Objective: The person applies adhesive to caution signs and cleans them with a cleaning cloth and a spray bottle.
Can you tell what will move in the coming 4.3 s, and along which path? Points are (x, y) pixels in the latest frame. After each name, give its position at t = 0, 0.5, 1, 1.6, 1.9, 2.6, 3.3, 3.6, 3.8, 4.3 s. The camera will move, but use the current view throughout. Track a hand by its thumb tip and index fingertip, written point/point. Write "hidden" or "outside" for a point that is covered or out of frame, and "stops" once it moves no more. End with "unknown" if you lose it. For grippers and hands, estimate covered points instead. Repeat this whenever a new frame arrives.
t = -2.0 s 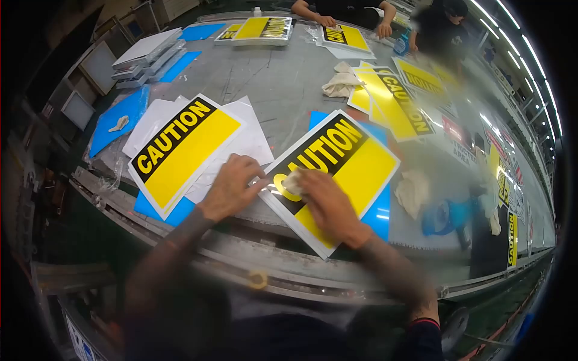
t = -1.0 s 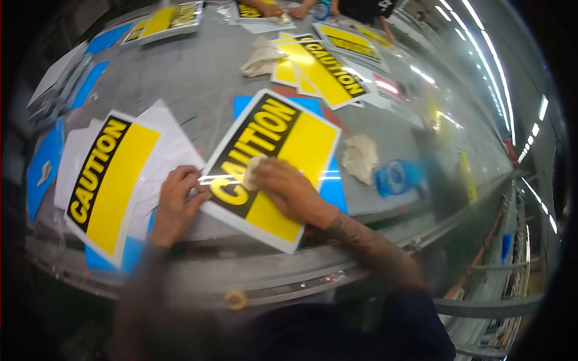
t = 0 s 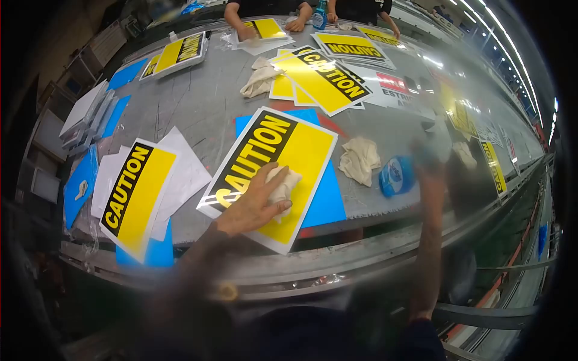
off-white cleaning cloth: (283, 187) (271, 190) (270, 192) (273, 194) (276, 195) (276, 194) (283, 192) (320, 212) (294, 178) (250, 160)
blue spray bottle: (401, 174) (349, 221) (350, 213) (345, 227) (354, 221) (376, 214) (407, 180) stops
left hand: (287, 210)/(283, 170) (273, 220)/(264, 164) (265, 210)/(260, 163) (266, 216)/(265, 161) (267, 217)/(266, 162) (269, 218)/(267, 165) (282, 213)/(270, 163) (315, 236)/(296, 171) (252, 207)/(242, 174) (240, 248)/(245, 236)
right hand: (418, 155)/(429, 141) (313, 223)/(306, 197) (307, 209)/(308, 190) (300, 227)/(296, 202) (311, 214)/(310, 191) (347, 196)/(347, 177) (447, 194)/(454, 180) (344, 213)/(348, 189) (289, 175)/(294, 157) (252, 169)/(247, 160)

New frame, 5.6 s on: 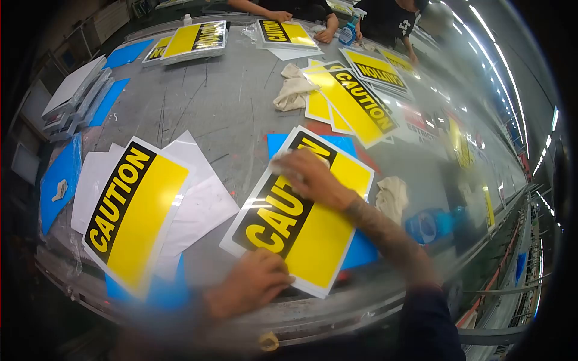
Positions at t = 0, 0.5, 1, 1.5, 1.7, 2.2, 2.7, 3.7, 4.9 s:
off-white cleaning cloth: (285, 165) (328, 146) (281, 197) (275, 191) (252, 224) (254, 255) (276, 229) (302, 202) (259, 225)
left hand: (284, 288)/(292, 280) (283, 287)/(294, 280) (282, 283)/(294, 279) (283, 290)/(292, 279) (281, 290)/(289, 279) (283, 289)/(290, 279) (286, 287)/(291, 279) (243, 255)/(234, 237) (241, 251)/(227, 243)
right hand: (290, 177)/(279, 162) (326, 149)/(324, 137) (287, 209)/(275, 194) (282, 210)/(264, 197) (270, 236)/(248, 233) (272, 256)/(250, 254) (285, 249)/(272, 238) (300, 221)/(294, 204) (273, 240)/(257, 232)

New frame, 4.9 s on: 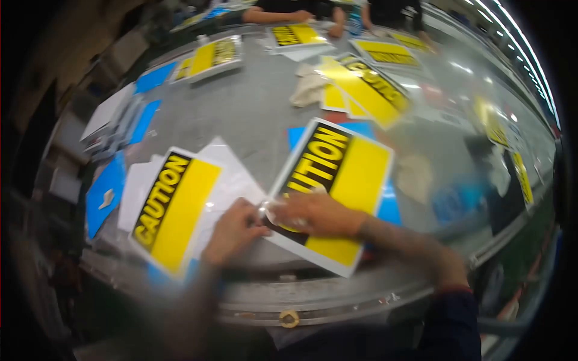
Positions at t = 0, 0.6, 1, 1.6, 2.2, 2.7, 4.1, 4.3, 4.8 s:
off-white cleaning cloth: (282, 208) (333, 158) (358, 135) (377, 147) (318, 205) (306, 154) (302, 225) (296, 213) (352, 164)
left hand: (267, 234)/(254, 227) (267, 234)/(254, 229) (269, 234)/(255, 229) (269, 234)/(255, 229) (269, 233)/(255, 228) (270, 233)/(255, 228) (255, 227)/(249, 219) stops
right hand: (295, 221)/(280, 214) (332, 170)/(323, 161) (358, 117)/(350, 108) (343, 143)/(337, 128) (300, 230)/(286, 208) (307, 156)/(299, 137) (291, 244)/(268, 239) (275, 237)/(258, 225) (334, 171)/(329, 156)

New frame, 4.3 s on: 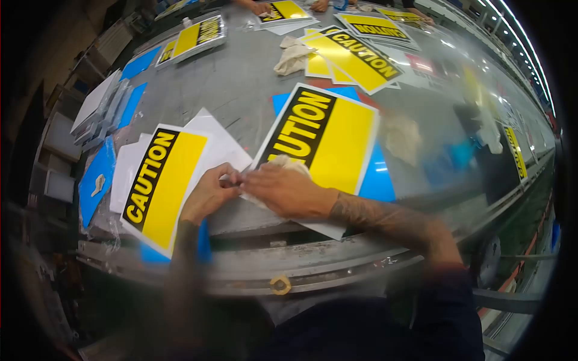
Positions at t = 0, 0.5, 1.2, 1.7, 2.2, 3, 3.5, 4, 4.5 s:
off-white cleaning cloth: (282, 173) (337, 125) (318, 114) (304, 238) (371, 175) (370, 168) (375, 162) (312, 160) (316, 164)
yellow caution sign: (316, 152) (316, 152) (316, 151) (318, 146) (318, 148) (312, 148) (311, 146) (335, 141) (341, 148)
left hand: (242, 191)/(234, 184) (243, 194)/(249, 187) (243, 195)/(248, 189) (246, 192)/(244, 181) (259, 181)/(237, 163) (265, 180)/(247, 168) (236, 150)/(242, 153) (274, 177)/(278, 161) (279, 189)/(279, 171)
right hand: (262, 199)/(244, 188) (320, 132)/(314, 117) (305, 123)/(300, 112) (305, 227)/(279, 223) (368, 155)/(354, 147) (369, 146)/(358, 140) (380, 139)/(369, 130) (311, 161)/(311, 135) (298, 198)/(279, 186)

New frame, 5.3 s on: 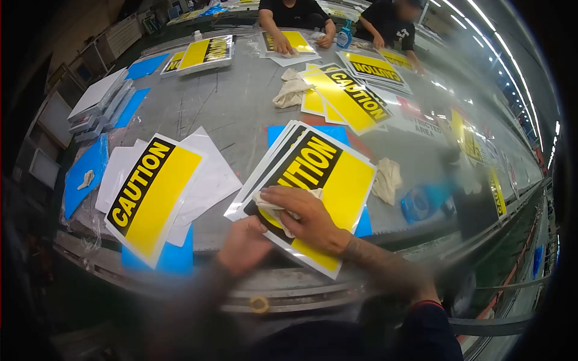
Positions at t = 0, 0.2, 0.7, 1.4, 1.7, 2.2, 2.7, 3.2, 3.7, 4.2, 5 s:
off-white cleaning cloth: (282, 207) (268, 210) (317, 147) (316, 161) (315, 166) (314, 178) (304, 174) (334, 176) (366, 178) (335, 198) (352, 201)
yellow caution sign: (315, 196) (313, 194) (311, 196) (309, 192) (316, 196) (312, 200) (309, 194) (236, 187) (152, 194) stops
yellow caution sign: (311, 193) (311, 193) (311, 193) (311, 193) (311, 193) (311, 193) (311, 193) (311, 193) (311, 193) (311, 193) (318, 184)
left hand: (262, 229)/(278, 202) (256, 237)/(274, 208) (267, 230)/(274, 218) (263, 222)/(271, 203) (247, 213)/(271, 203) (262, 220)/(276, 206) (262, 218)/(268, 209) (174, 231)/(170, 203) (111, 221)/(100, 207) (260, 225)/(246, 197) (255, 209)/(239, 190)
right hand: (278, 216)/(264, 195) (264, 232)/(245, 216) (316, 151)/(311, 141) (290, 177)/(287, 168) (267, 227)/(256, 215) (315, 189)/(308, 176) (280, 182)/(273, 172) (346, 119)/(345, 111) (372, 165)/(364, 159) (330, 208)/(325, 190) (322, 216)/(320, 198)

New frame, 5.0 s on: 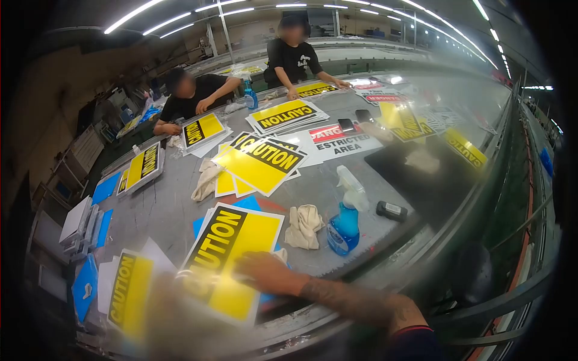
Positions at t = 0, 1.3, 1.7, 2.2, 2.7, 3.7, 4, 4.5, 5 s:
off-white cleaning cloth: (269, 262) (204, 285) (208, 250) (206, 254) (220, 213) (206, 278) (234, 220) (229, 229) (217, 271)
yellow caution sign: (231, 259) (223, 262) stops
left hand: (190, 291)/(178, 280) (192, 296)/(198, 282) (194, 296)/(198, 283) (196, 299)/(200, 285) stops
right hand: (245, 283)/(236, 270) (206, 297)/(193, 283) (203, 264)/(193, 250) (204, 262)/(196, 249) (216, 218)/(213, 208) (204, 285)/(195, 268) (229, 229)/(227, 213) (223, 247)/(218, 233) (219, 272)/(208, 260)

